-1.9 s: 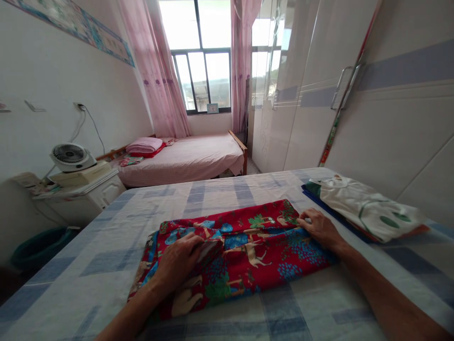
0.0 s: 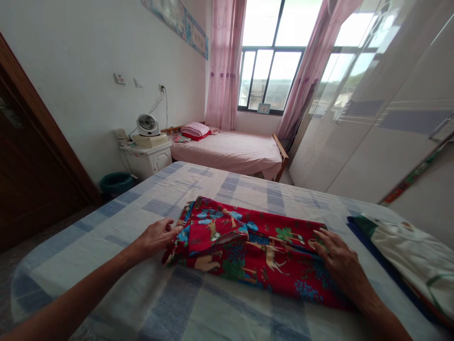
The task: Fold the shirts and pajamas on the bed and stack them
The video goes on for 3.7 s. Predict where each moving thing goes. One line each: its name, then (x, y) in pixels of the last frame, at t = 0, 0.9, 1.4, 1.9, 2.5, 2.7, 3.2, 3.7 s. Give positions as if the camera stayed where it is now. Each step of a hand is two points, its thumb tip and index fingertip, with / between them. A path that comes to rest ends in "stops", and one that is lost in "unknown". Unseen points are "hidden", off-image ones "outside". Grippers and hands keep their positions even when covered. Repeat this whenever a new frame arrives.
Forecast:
red animal-print pajama shirt: (252, 251) (264, 249) (277, 245) (320, 262) (313, 261) (308, 261) (311, 268) (310, 264)
left hand: (185, 227)/(180, 231) (207, 226)/(204, 217) (243, 208)/(237, 186) (310, 236)/(310, 226) (308, 284)/(307, 249) (295, 255)/(297, 237) (279, 236)/(271, 218) (279, 236)/(269, 216)
right hand: (316, 243)/(314, 233) (236, 258)/(233, 233) (265, 237)/(254, 223) (351, 238)/(331, 240) (305, 243)/(305, 229) (313, 244)/(308, 238) (335, 228)/(334, 235) (301, 231)/(298, 219)

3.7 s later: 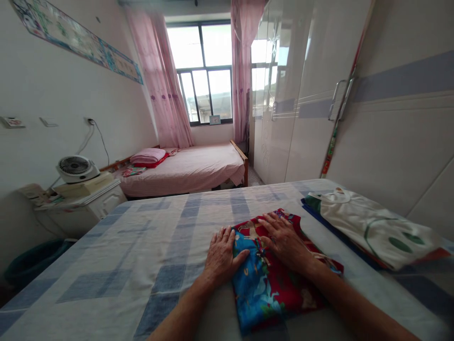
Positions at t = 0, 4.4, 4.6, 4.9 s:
red animal-print pajama shirt: (282, 267) (362, 214) (360, 219) (357, 230)
left hand: (248, 250)/(236, 231) (214, 253)/(220, 251) stops
right hand: (265, 235)/(261, 222) (398, 205)/(405, 206) unknown

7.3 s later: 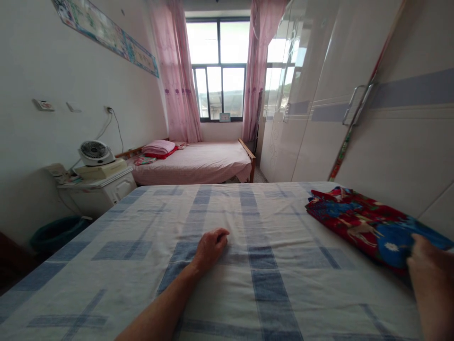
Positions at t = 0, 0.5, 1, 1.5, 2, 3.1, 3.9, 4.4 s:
red animal-print pajama shirt: (369, 227) (368, 225) (355, 208) (243, 243) (244, 248) (247, 231) (177, 228) (108, 218)
white shirt with green print and yellow sleeves: hidden hidden hidden (254, 215) (254, 222) (250, 199) (259, 231) (259, 231)
orange shirt: hidden hidden hidden (268, 224) (270, 227) (262, 201) hidden hidden
gray printed shirt: hidden hidden hidden (273, 210) (274, 214) (270, 194) hidden hidden
blue and white jersey: hidden hidden hidden (301, 233) (301, 234) (290, 224) (314, 230) (311, 238)
left hand: (224, 237)/(230, 236) (224, 237)/(231, 235) (222, 230)/(227, 223) (238, 240)/(238, 225) (238, 245)/(238, 238) (241, 222)/(241, 220) (147, 189)/(145, 193) (108, 179)/(108, 190)
right hand: (399, 220)/outside (398, 219)/(418, 226) (374, 198)/(380, 188) (275, 242)/(266, 228) (274, 245)/(264, 237) (275, 215)/(271, 218) (315, 194)/(312, 193) (298, 223)/(295, 214)

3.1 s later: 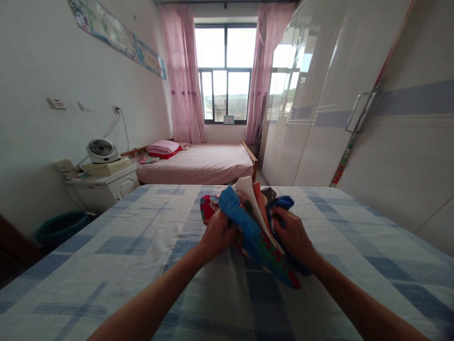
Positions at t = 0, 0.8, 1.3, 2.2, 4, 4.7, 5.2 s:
red animal-print pajama shirt: (245, 232) (179, 226) (112, 213) (75, 255) stops
white shirt with green print and yellow sleeves: (250, 201) (256, 233) (256, 233) (258, 236) (128, 232) (96, 276) (96, 276)
orange shirt: (261, 204) hidden hidden hidden (254, 238) (256, 239) (226, 222)
gray printed shirt: (269, 197) hidden hidden hidden hidden hidden (260, 241)
blue and white jersey: (287, 227) (311, 235) (309, 243) (308, 240) (308, 243) stops
left hand: (239, 222)/(239, 221) (151, 187)/(149, 190) (115, 176)/(115, 186) (235, 219)/(233, 222) (164, 223)/(148, 233) (251, 226)/(251, 228) (205, 195)/(204, 196)
right hand: (273, 218)/(269, 221) (313, 199)/(311, 198) (297, 227)/(294, 218) (295, 227)/(292, 220) (295, 224)/(290, 219) stops

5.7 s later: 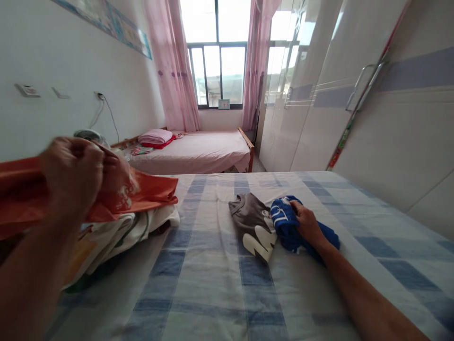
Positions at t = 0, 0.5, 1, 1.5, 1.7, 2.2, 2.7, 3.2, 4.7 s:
orange shirt: (170, 216) (115, 223) stops
gray printed shirt: (253, 225) (253, 225) (253, 225) (253, 225) (253, 225) (253, 225) (253, 225) (254, 225) (231, 190)
blue and white jersey: (298, 226) (296, 224) (281, 202) (233, 250) (250, 241) (251, 240) (143, 185) (158, 213) (161, 216)
right hand: (286, 208)/(281, 205) (285, 212)/(281, 213) (276, 161)/(275, 163) (212, 215)/(216, 219) (252, 207)/(253, 208) (288, 211)/(286, 212) (288, 211)/(284, 212) (275, 211)/(274, 215) (302, 198)/(297, 198)

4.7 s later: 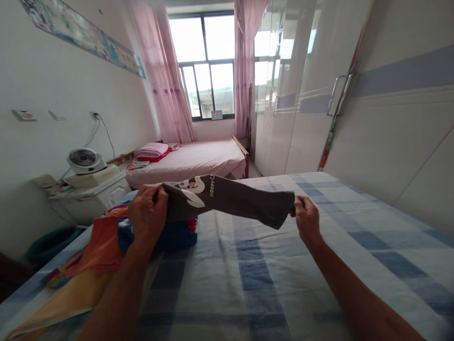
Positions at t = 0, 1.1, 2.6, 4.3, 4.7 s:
gray printed shirt: (227, 197) (246, 250) (242, 267) (268, 309) (259, 317)
left hand: (164, 189)/(167, 186) (231, 224)/(239, 226) (198, 301)/(211, 294) (206, 328)/(217, 316) (173, 336)/(183, 329)
right hand: (295, 200)/(291, 200) (244, 237)/(238, 236) (239, 337)/(239, 312) unknown

